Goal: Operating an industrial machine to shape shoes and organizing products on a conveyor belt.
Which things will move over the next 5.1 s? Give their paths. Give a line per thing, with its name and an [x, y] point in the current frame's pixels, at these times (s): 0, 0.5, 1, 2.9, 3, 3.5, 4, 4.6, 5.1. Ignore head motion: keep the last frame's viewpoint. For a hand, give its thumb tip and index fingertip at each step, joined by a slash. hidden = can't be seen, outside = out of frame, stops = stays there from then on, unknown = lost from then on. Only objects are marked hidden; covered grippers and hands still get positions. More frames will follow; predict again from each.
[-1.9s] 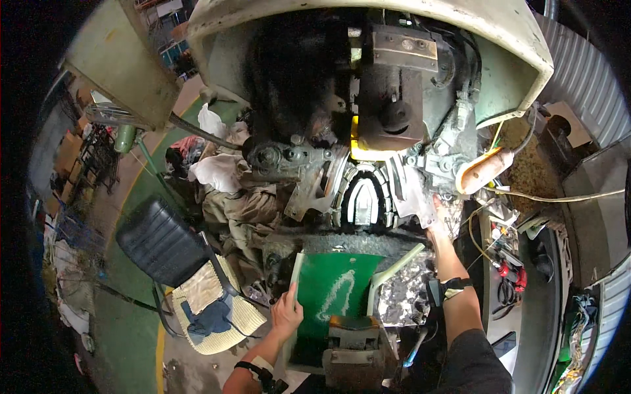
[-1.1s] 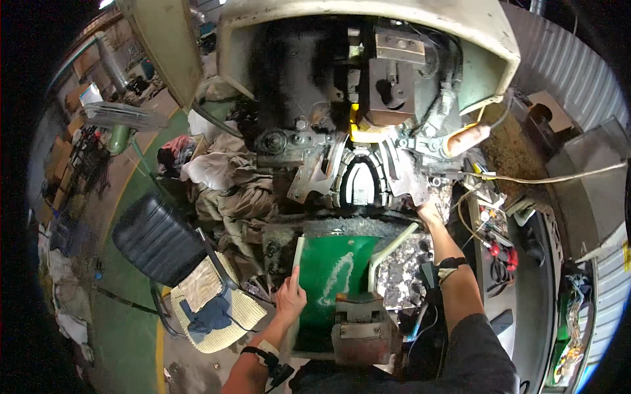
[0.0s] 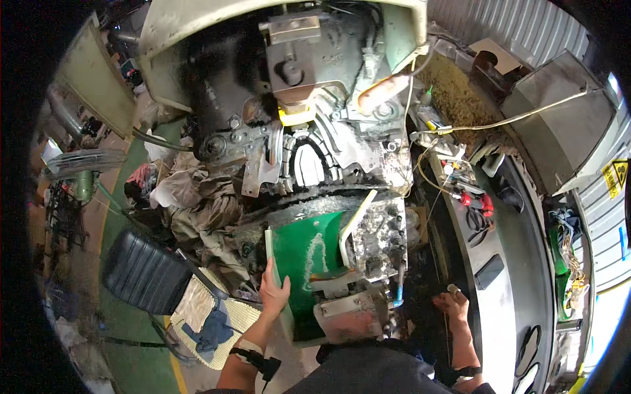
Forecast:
black leather shoe upper: [509, 193] [509, 193] [509, 193] [507, 328] [502, 321] [488, 329] [489, 330] [423, 272] [316, 193]
green shoe last: hidden hidden hidden [515, 306] [483, 342] [467, 352] [469, 354] [431, 327] [334, 257]
left hand: [282, 278]/[269, 259] [416, 247]/[415, 229] [503, 229]/[510, 213] [516, 303]/[509, 312] [510, 303]/[504, 306] [497, 306]/[490, 305] [496, 307]/[489, 301] [421, 212]/[411, 220] [286, 214]/[299, 213]
right hand: [446, 294]/[446, 291] [479, 309]/[480, 301] [492, 330]/[493, 326] [484, 359]/[491, 355] [472, 350]/[483, 343] [454, 358]/[476, 354] [464, 362]/[486, 353] [449, 277]/[448, 266] [342, 205]/[340, 195]

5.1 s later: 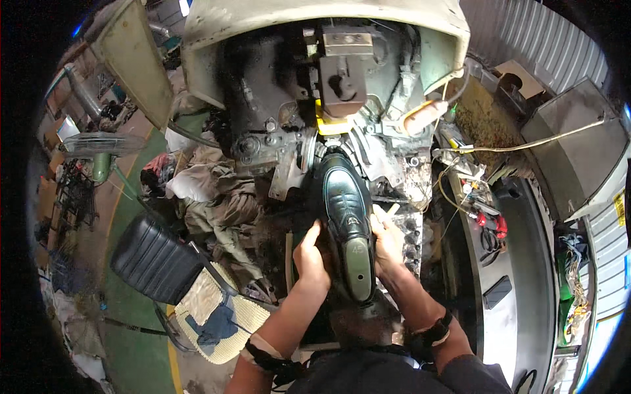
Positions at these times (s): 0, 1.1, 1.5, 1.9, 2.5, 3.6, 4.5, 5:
black leather shoe upper: [345, 202] [341, 188] [343, 185] [342, 187] [340, 185] [341, 188] [355, 193] [355, 193]
green shoe last: [358, 266] [351, 250] [353, 248] [353, 252] [351, 248] [353, 247] [357, 230] [357, 230]
left hand: [316, 220]/[329, 220] [320, 210]/[330, 207] [323, 206]/[335, 203] [322, 213]/[331, 211] [320, 209]/[328, 207] [321, 211]/[344, 206] [358, 240]/[319, 201] [463, 266]/[464, 235]
right hand: [370, 216]/[368, 206] [368, 198]/[374, 191] [371, 201]/[369, 193] [369, 209]/[373, 200] [365, 205]/[371, 196] [375, 214]/[354, 215] [453, 286]/[453, 281] [474, 352]/[490, 342]

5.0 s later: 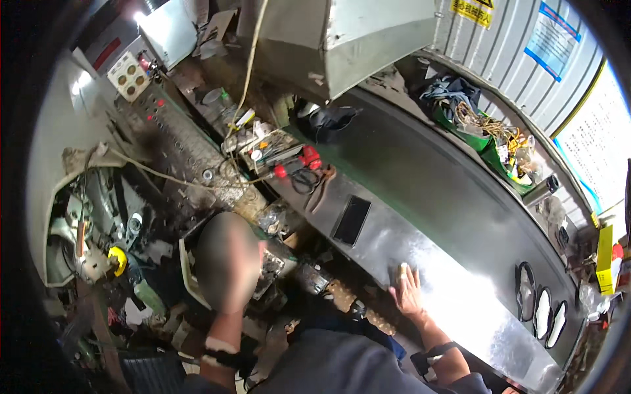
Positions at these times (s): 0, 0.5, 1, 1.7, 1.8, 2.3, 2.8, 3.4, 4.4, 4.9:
black leather shoe upper: [134, 276] hidden hidden hidden hidden hidden hidden hidden [116, 265] hidden
green shoe last: [149, 297] hidden hidden hidden hidden hidden hidden hidden [133, 284] hidden
black leather shoe upper: [333, 120] [335, 124] [406, 211] [446, 262] [452, 262] [406, 266] [402, 257] [394, 274] [208, 276] [168, 276]
green shoe last: hidden hidden hidden [390, 173] [402, 200] [415, 224] [399, 287] [396, 308] [245, 328] [195, 325]
left hand: [263, 244]/[237, 220] [321, 144]/[323, 132] [316, 125]/[311, 112] [372, 197]/[389, 188] [389, 237]/[404, 232] [424, 223]/[427, 242] [408, 221]/[404, 221] [410, 243]/[399, 235] [149, 262]/[128, 268] [159, 316]/[155, 306]
right hand: [392, 288]/[402, 268] [432, 269]/[435, 261] [427, 231]/[435, 230] [460, 299]/[450, 286] [464, 301]/[457, 289] [398, 316]/[409, 308] [385, 295]/[422, 286] [382, 315]/[411, 299] [219, 288]/[221, 273] [166, 289]/[165, 275]

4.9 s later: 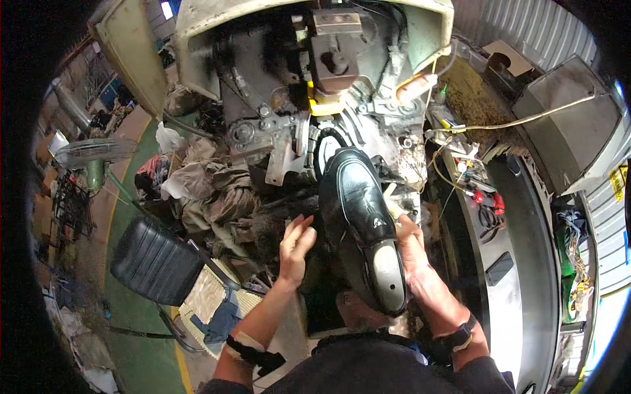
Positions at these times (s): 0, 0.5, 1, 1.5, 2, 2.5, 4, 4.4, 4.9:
black leather shoe upper: [357, 202] [333, 152] [338, 162] [333, 166] [333, 160] [331, 156] [335, 165] [334, 165] [340, 165]
green shoe last: [388, 276] [355, 213] [355, 221] [355, 224] [353, 221] [352, 217] [354, 222] [353, 224] [358, 220]
left hand: [319, 233]/[310, 216] [314, 190]/[322, 194] [317, 198]/[321, 203] [319, 197]/[319, 205] [321, 195]/[325, 200] [319, 193]/[328, 190] [319, 196]/[325, 195] [251, 270]/[255, 271] [274, 254]/[265, 248]
right hand: [387, 220]/[386, 205] [362, 183]/[359, 176] [363, 188]/[365, 181] [366, 189]/[369, 182] [366, 189]/[369, 182] [363, 187]/[366, 180] [366, 184]/[372, 180] [374, 197]/[361, 199] [375, 198]/[362, 195]

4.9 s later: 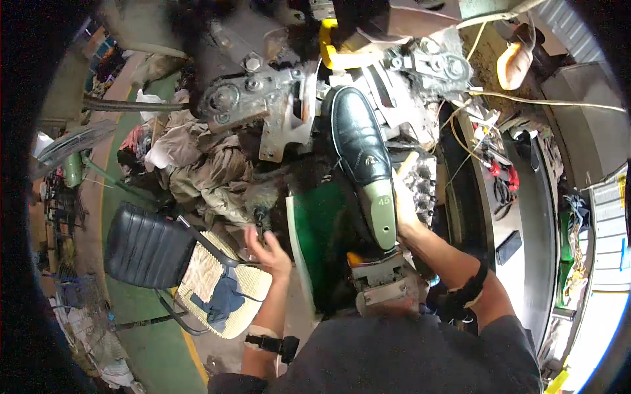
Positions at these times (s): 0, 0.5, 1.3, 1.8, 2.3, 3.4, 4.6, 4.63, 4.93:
black leather shoe upper: hidden hidden [271, 280] [475, 275] [521, 334] [513, 349] stops
green shoe last: hidden hidden [312, 332] [505, 290] hidden hidden hidden hidden hidden
black leather shoe upper: hidden hidden [532, 161] [532, 161] [532, 161] [523, 235] [504, 304] [499, 296] [494, 277]
green shoe last: hidden hidden hidden hidden hidden hidden [526, 265] [525, 266] [496, 302]
left hand: [271, 236]/[259, 229] [364, 251]/[370, 236] [185, 239]/[204, 209] [482, 254]/[474, 244] [463, 258]/[464, 244] [499, 146]/[499, 133] [517, 290]/[514, 289] [519, 282]/[516, 282] [522, 264]/[517, 261]
right hand: [391, 171]/[375, 165] [400, 184]/[399, 168] [371, 346]/[363, 340] [505, 311]/[511, 290] [520, 352]/[524, 349] [532, 265]/[527, 264] [500, 333]/[504, 327] [492, 330]/[498, 323] [484, 305]/[506, 306]

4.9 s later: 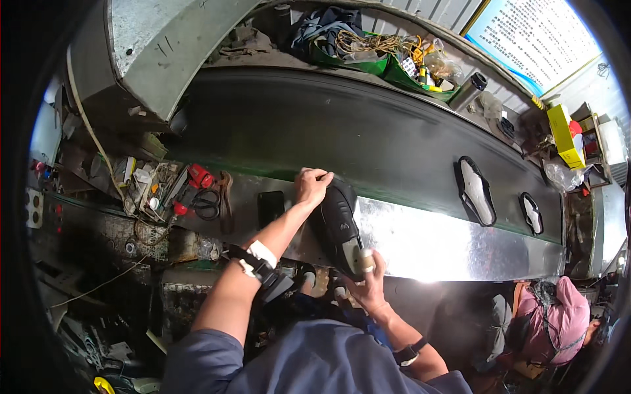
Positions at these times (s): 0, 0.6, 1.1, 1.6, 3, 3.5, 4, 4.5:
black leather shoe upper: [335, 219] [339, 245] [324, 254] [263, 277] [152, 329] [158, 325] [157, 322] [158, 318]
green shoe last: [353, 256] [363, 280] [360, 298] [307, 350] [140, 371] [182, 380] [184, 376] [187, 372]
left hand: [333, 176]/[329, 178] [347, 215]/[323, 203] [309, 222]/[298, 225] [189, 309]/[191, 307] outside/[149, 389] [160, 386]/[167, 391] [158, 383]/[167, 388] [162, 381]/[165, 375]
right hand: [345, 277]/[363, 253] [356, 294]/[374, 266] [372, 280]/[371, 249] [257, 322]/[242, 299] [143, 378]/[145, 376] [147, 357]/[147, 349] [150, 358]/[147, 348] [150, 356]/[146, 336]

